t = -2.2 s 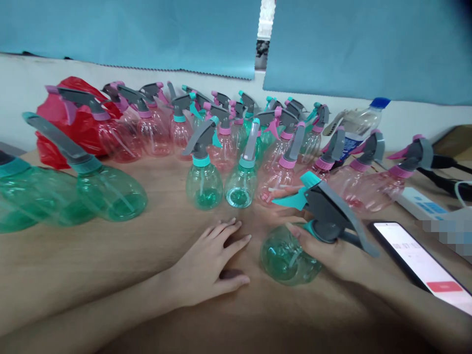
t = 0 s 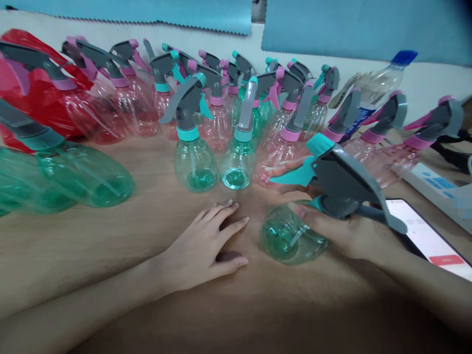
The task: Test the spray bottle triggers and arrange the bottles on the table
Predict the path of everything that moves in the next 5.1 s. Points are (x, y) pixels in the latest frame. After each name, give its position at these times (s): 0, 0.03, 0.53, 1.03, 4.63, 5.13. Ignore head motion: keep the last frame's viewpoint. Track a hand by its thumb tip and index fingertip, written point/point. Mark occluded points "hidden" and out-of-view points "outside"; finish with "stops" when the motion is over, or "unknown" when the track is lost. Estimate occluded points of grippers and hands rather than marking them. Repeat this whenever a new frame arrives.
right hand: (293, 197)/(303, 202) (293, 198)/(303, 201) (285, 197)/(277, 196) (285, 198)/(273, 193) unknown

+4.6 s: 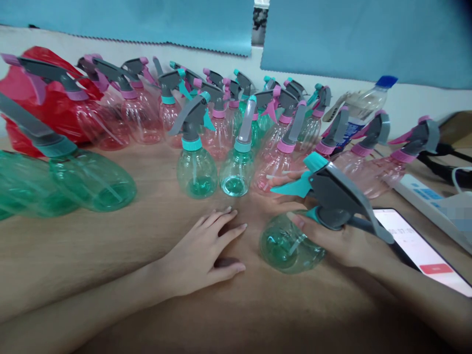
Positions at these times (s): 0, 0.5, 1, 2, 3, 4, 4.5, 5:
green spray bottle with grey and teal trigger: hidden hidden (306, 224) (306, 226) (305, 231) (154, 196) (143, 174) (140, 162)

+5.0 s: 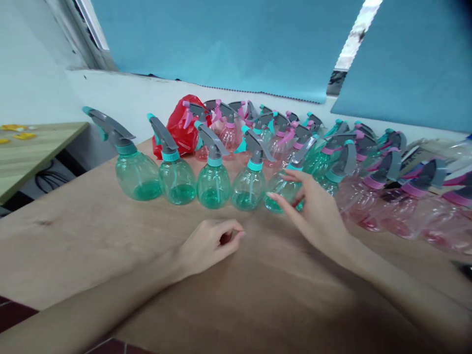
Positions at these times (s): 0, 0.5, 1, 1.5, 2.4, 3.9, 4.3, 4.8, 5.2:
green spray bottle with grey and teal trigger: (290, 178) (290, 178) (292, 190) (333, 226) (433, 258) (427, 242) (429, 242) (433, 240) (440, 241)
left hand: (241, 236)/(242, 241) (242, 240)/(242, 244) (238, 232)/(238, 231) (318, 262)/(313, 218) (363, 296)/(364, 246) (328, 256)/(331, 238) stops
right hand: (274, 195)/(285, 172) (283, 183)/(299, 163) (284, 200)/(299, 184) (359, 259)/(338, 218) (417, 238)/(409, 220) (416, 228)/(399, 213) (416, 225)/(401, 217) (416, 225)/(393, 196) (425, 225)/(399, 201)

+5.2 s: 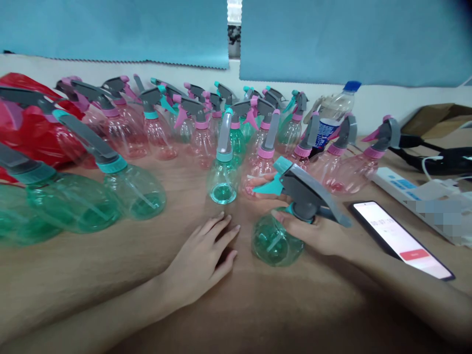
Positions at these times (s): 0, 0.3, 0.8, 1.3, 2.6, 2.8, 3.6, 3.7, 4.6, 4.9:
right hand: (276, 209)/(257, 187) (275, 209)/(250, 189) (280, 215)/(256, 199) (283, 214)/(279, 199) (263, 210)/(249, 189) (272, 210)/(248, 191) (280, 216)/(259, 199) (281, 217)/(262, 192) (287, 216)/(284, 200) (288, 215)/(283, 205)

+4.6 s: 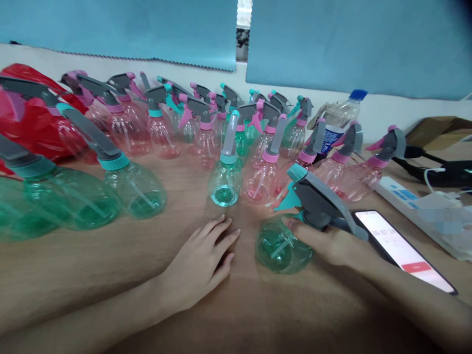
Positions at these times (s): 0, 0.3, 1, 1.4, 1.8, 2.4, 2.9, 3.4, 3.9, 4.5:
right hand: (292, 222)/(290, 206) (293, 222)/(289, 212) (288, 214)/(286, 215) (288, 219)/(292, 220) (287, 219)/(281, 202) (288, 224)/(272, 193) (288, 224)/(274, 193) (291, 218)/(297, 217) (285, 219)/(268, 207) (282, 220)/(265, 199)

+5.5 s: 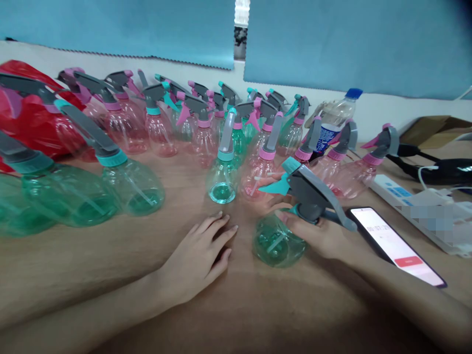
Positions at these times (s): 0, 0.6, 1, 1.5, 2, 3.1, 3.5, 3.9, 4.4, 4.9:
green spray bottle with grey and teal trigger: (292, 222) (293, 222) (292, 222) (292, 221) (293, 225) (281, 224) (200, 203) (176, 178) (177, 173) (177, 173)
left hand: (228, 249)/(238, 230) (228, 249)/(238, 230) (228, 249)/(238, 230) (228, 249)/(238, 230) (229, 248)/(238, 230) (219, 264)/(230, 247) (171, 311)/(195, 297) (158, 312)/(183, 304) (159, 304)/(181, 299) (163, 293)/(180, 289)
right hand: (279, 212)/(263, 191) (284, 213)/(282, 195) (285, 214)/(283, 205) (279, 206)/(266, 179) (278, 210)/(266, 184) (278, 263)/(286, 220) (198, 238)/(210, 192) (174, 204)/(189, 168) (201, 197)/(204, 180) (211, 181)/(227, 156)

